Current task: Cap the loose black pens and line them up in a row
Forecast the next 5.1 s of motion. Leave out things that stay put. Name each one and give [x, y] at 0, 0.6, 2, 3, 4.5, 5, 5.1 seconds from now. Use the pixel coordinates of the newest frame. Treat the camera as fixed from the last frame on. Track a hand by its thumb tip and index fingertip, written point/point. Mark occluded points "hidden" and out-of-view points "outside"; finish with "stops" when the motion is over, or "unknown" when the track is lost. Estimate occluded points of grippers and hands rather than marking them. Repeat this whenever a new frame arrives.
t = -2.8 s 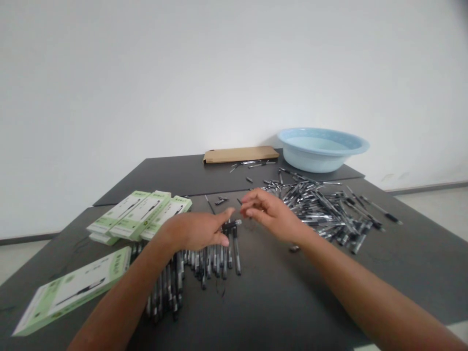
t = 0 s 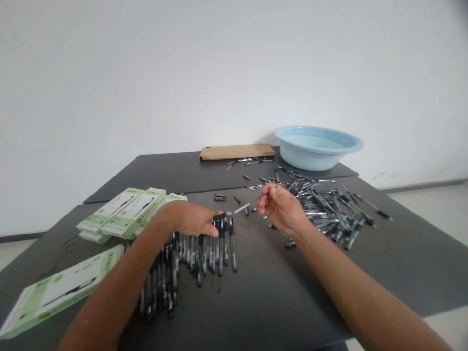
thin ink refill: [250, 203] [251, 203] [247, 204] [246, 205] [242, 209] [240, 212] [239, 214]
right hand: [270, 187]/[264, 194] [269, 188]/[263, 194] [260, 204]/[255, 198] [261, 201]/[261, 202] [256, 205]/[259, 207] [251, 210]/[252, 210] [248, 213]/[249, 212]

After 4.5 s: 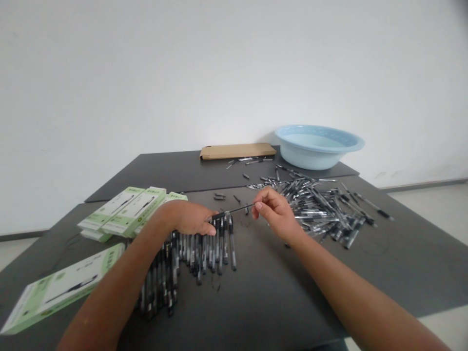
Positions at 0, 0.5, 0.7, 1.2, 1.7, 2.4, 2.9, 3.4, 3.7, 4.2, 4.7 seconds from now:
thin ink refill: [241, 208] [239, 211] [238, 213] [238, 216] [237, 219] hidden hidden hidden hidden hidden hidden
right hand: [256, 204]/[258, 206] [251, 209]/[252, 209] [248, 212]/[249, 211] [245, 216]/[246, 215] [242, 220]/[242, 220] [261, 196]/[259, 193] [271, 200]/[270, 202] [287, 192]/[286, 196] [281, 198]/[278, 200] [275, 193]/[272, 190] [267, 181]/[265, 182]

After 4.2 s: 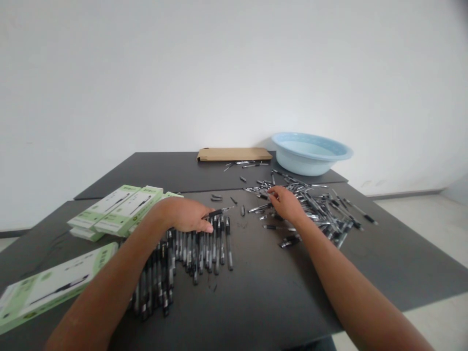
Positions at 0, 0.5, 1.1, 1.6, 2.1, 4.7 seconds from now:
clear pen barrel with black grip: [215, 214] [217, 214] [221, 220] [222, 223] [220, 221] hidden
left hand: [211, 229]/[212, 221] [212, 231]/[215, 214] [217, 236]/[218, 221] stops
right hand: [271, 196]/[269, 193] [264, 185]/[262, 185] [258, 190]/[259, 185] unknown

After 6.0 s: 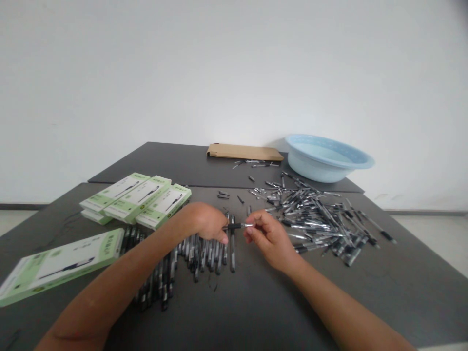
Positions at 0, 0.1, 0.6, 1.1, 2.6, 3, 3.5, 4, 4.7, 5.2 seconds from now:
right hand: [248, 229]/[247, 226] [248, 230]/[247, 226] [248, 230]/[247, 230] [246, 233]/[245, 229] [246, 236]/[246, 229] [251, 237]/[249, 229] [249, 235]/[248, 235] [250, 238]/[248, 231] [250, 237]/[249, 235] [249, 238]/[248, 231]

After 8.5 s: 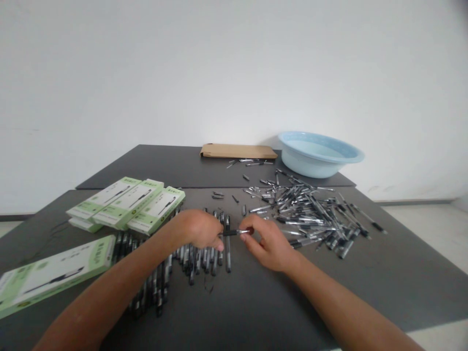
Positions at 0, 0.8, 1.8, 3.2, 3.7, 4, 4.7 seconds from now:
clear pen barrel with black grip: [228, 233] [228, 234] [228, 237] [227, 237] [222, 228] [219, 219] [222, 222]
silver pen tip cone: [243, 232] [240, 233] [239, 236] [244, 235] [238, 225] [234, 215] [237, 218]
left hand: [220, 250]/[217, 240] [220, 249]/[217, 241] [219, 252]/[217, 241] [218, 255]/[223, 238] [214, 245]/[214, 238] [214, 236]/[208, 238] [216, 237]/[211, 242]
right hand: [244, 237]/[242, 235] [242, 237]/[239, 238] [241, 238]/[243, 241] [245, 213]/[245, 212] [252, 210]/[250, 206] [255, 214]/[252, 210] [253, 219]/[249, 216]

